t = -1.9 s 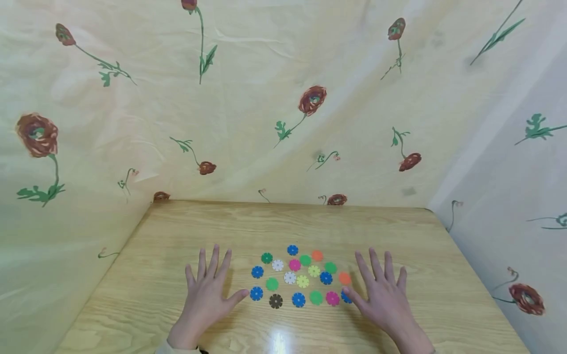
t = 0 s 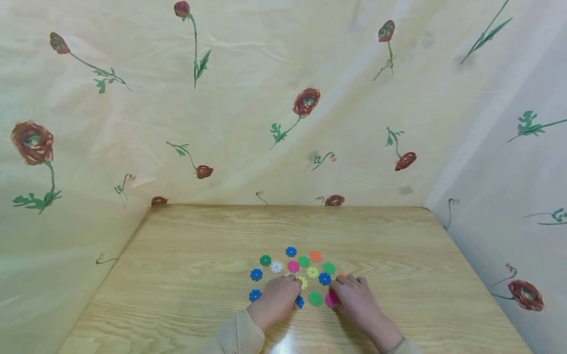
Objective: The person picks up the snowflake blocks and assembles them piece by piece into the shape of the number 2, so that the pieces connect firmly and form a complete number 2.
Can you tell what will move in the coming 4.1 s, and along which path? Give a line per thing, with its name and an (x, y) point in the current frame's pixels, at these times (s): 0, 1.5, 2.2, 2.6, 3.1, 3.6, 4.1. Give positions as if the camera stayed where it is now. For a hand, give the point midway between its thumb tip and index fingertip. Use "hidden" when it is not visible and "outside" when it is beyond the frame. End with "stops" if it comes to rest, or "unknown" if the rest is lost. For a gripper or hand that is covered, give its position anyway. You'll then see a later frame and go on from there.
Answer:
blue snowflake block: (299, 302) (291, 290) (290, 289) (291, 292) (291, 290) (284, 286) (277, 283)
pink snowflake block: (331, 300) (307, 291) (304, 292) (302, 295) (300, 293) (294, 288) (287, 283)
left hand: (308, 302) (305, 292) (303, 290) (302, 293) (305, 293) (306, 287) (299, 283)
right hand: (342, 302) (315, 286) (311, 287) (306, 291) (306, 286) (310, 280) (323, 299)

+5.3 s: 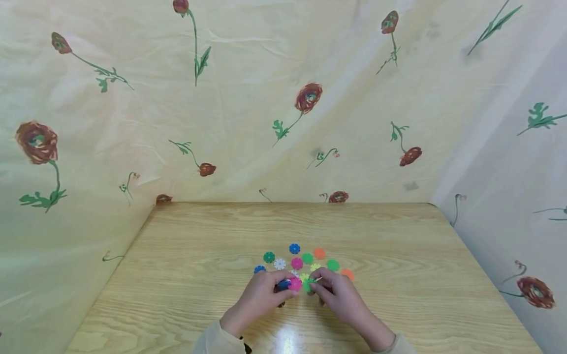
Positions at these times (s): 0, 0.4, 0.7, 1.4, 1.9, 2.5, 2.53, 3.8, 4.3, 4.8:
blue snowflake block: (284, 284) (284, 284) (285, 286) (284, 288) (280, 288) (276, 287) (276, 287) (286, 300) stops
pink snowflake block: (295, 284) (295, 284) (295, 287) (295, 289) hidden hidden hidden (292, 304) stops
light green snowflake block: (309, 284) (308, 284) (308, 284) (305, 285) (301, 284) (295, 279) (295, 279) (301, 279) stops
blue snowflake block: (353, 292) (353, 292) (353, 292) (353, 292) (351, 292) (350, 291) (350, 291) (316, 282) stops
right hand: (319, 284) (318, 284) (316, 285) (314, 287) (318, 283) (357, 291) (358, 291) (322, 285) stops

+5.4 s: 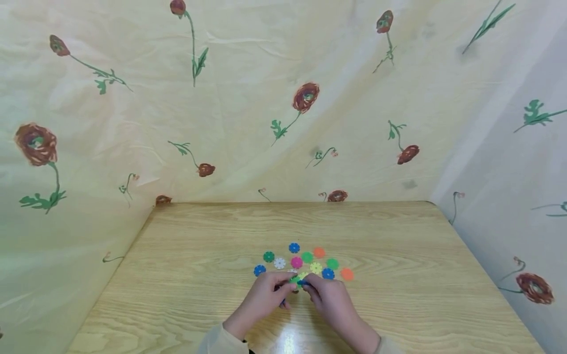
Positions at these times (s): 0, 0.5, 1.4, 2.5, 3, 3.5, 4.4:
light green snowflake block: (296, 281) (291, 282) (283, 280) (285, 280) (287, 281) (288, 282) (283, 285)
orange snowflake block: (347, 274) (347, 274) (348, 273) (322, 278) (312, 281) (310, 283) (305, 284)
right hand: (312, 287) (311, 288) (354, 273) (328, 280) (319, 278) (316, 281) (311, 279)

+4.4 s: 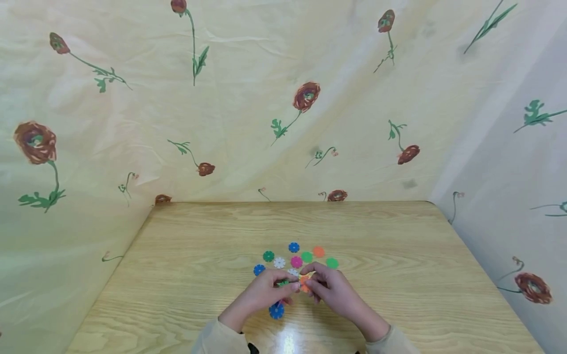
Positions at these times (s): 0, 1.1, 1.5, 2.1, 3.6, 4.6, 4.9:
blue snowflake block: (276, 311) (274, 317) (275, 315) (278, 314) (283, 332) (286, 326) (288, 326)
pink snowflake block: (281, 302) (275, 306) (277, 305) (279, 302) (281, 319) (281, 315) (283, 314)
light green snowflake block: (283, 284) (275, 286) (277, 290) (280, 290) (282, 306) stops
orange snowflake block: (305, 283) (295, 279) (295, 278) (296, 275) (292, 288) (282, 275) (283, 276)
light green snowflake block: (332, 263) (336, 268) (339, 272) (317, 273) (301, 284) (292, 276) (293, 277)
left hand: (310, 285) (302, 278) (301, 274) (303, 272) (308, 283) (301, 281) (302, 279)
right hand: (311, 279) (343, 271) (346, 277) (326, 277) (310, 287) (337, 285) (325, 278)

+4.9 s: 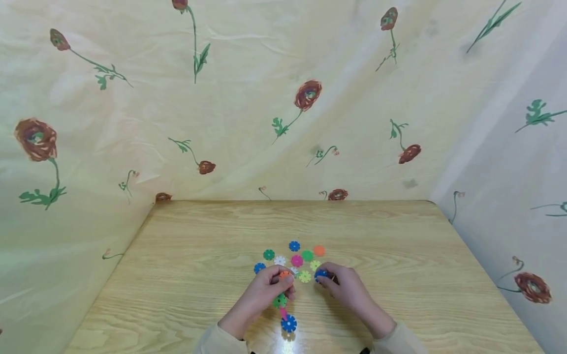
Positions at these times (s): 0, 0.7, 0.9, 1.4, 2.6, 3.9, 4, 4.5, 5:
blue snowflake block: (289, 324) (285, 324) (284, 327) (285, 333) (286, 331) (289, 330) (289, 330) (290, 334) (292, 335)
pink snowflake block: (283, 312) (281, 314) (280, 315) (281, 320) (279, 320) (281, 319) (281, 320) (282, 323) (284, 325)
light green snowflake block: (280, 301) (278, 303) (278, 304) (278, 307) (273, 309) (274, 309) (274, 309) stops
orange snowflake block: (284, 274) (285, 278) (286, 280) (290, 288) (276, 281) hidden hidden hidden hidden
blue snowflake block: (322, 275) (310, 276) (311, 278) (308, 278) (295, 275) (292, 271) (293, 271) stops
left hand: (303, 278) (304, 280) (304, 282) (302, 285) (301, 278) (298, 267) (299, 268) (300, 271) (302, 271)
right hand: (326, 277) (318, 273) (318, 273) (317, 272) (316, 267) (316, 277) stops

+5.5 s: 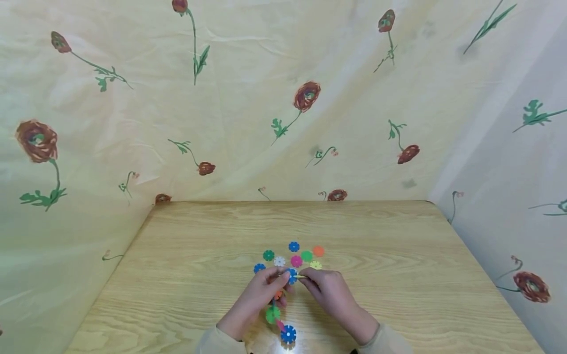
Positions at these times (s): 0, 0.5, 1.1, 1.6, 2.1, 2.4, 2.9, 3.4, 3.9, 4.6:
pink snowflake block: (280, 325) (274, 327) (270, 323) (273, 325) (273, 328) (274, 329) (276, 333) (280, 338) (275, 330) (271, 329)
light green snowflake block: (273, 315) (265, 318) (260, 315) (263, 318) (264, 319) (265, 320) (267, 324) (270, 329) (265, 323) (261, 321)
orange snowflake block: (278, 294) (266, 296) (261, 295) (264, 297) (265, 298) (266, 299) (268, 303) (270, 306) (263, 301) (257, 300)
blue snowflake block: (291, 276) (274, 272) (269, 270) (272, 272) (273, 274) (275, 275) (278, 279) (279, 281) (268, 276) (263, 274)
yellow snowflake block: (301, 276) (285, 273) (281, 273) (284, 275) (286, 276) (288, 277) (292, 282) (293, 284) (280, 278) hidden
brown snowflake block: hidden (279, 296) (279, 298) (296, 290) (302, 277) (301, 278) (300, 281) (298, 283) (290, 275) (284, 274)
left hand: (301, 274) (293, 279) (284, 276) (287, 279) (292, 278) (294, 280) (298, 285) (301, 286) (294, 275) (288, 276)
right hand: (308, 279) (302, 280) (287, 300) (301, 296) (308, 275) (308, 274) (306, 278) (306, 279) (306, 272) (284, 296)

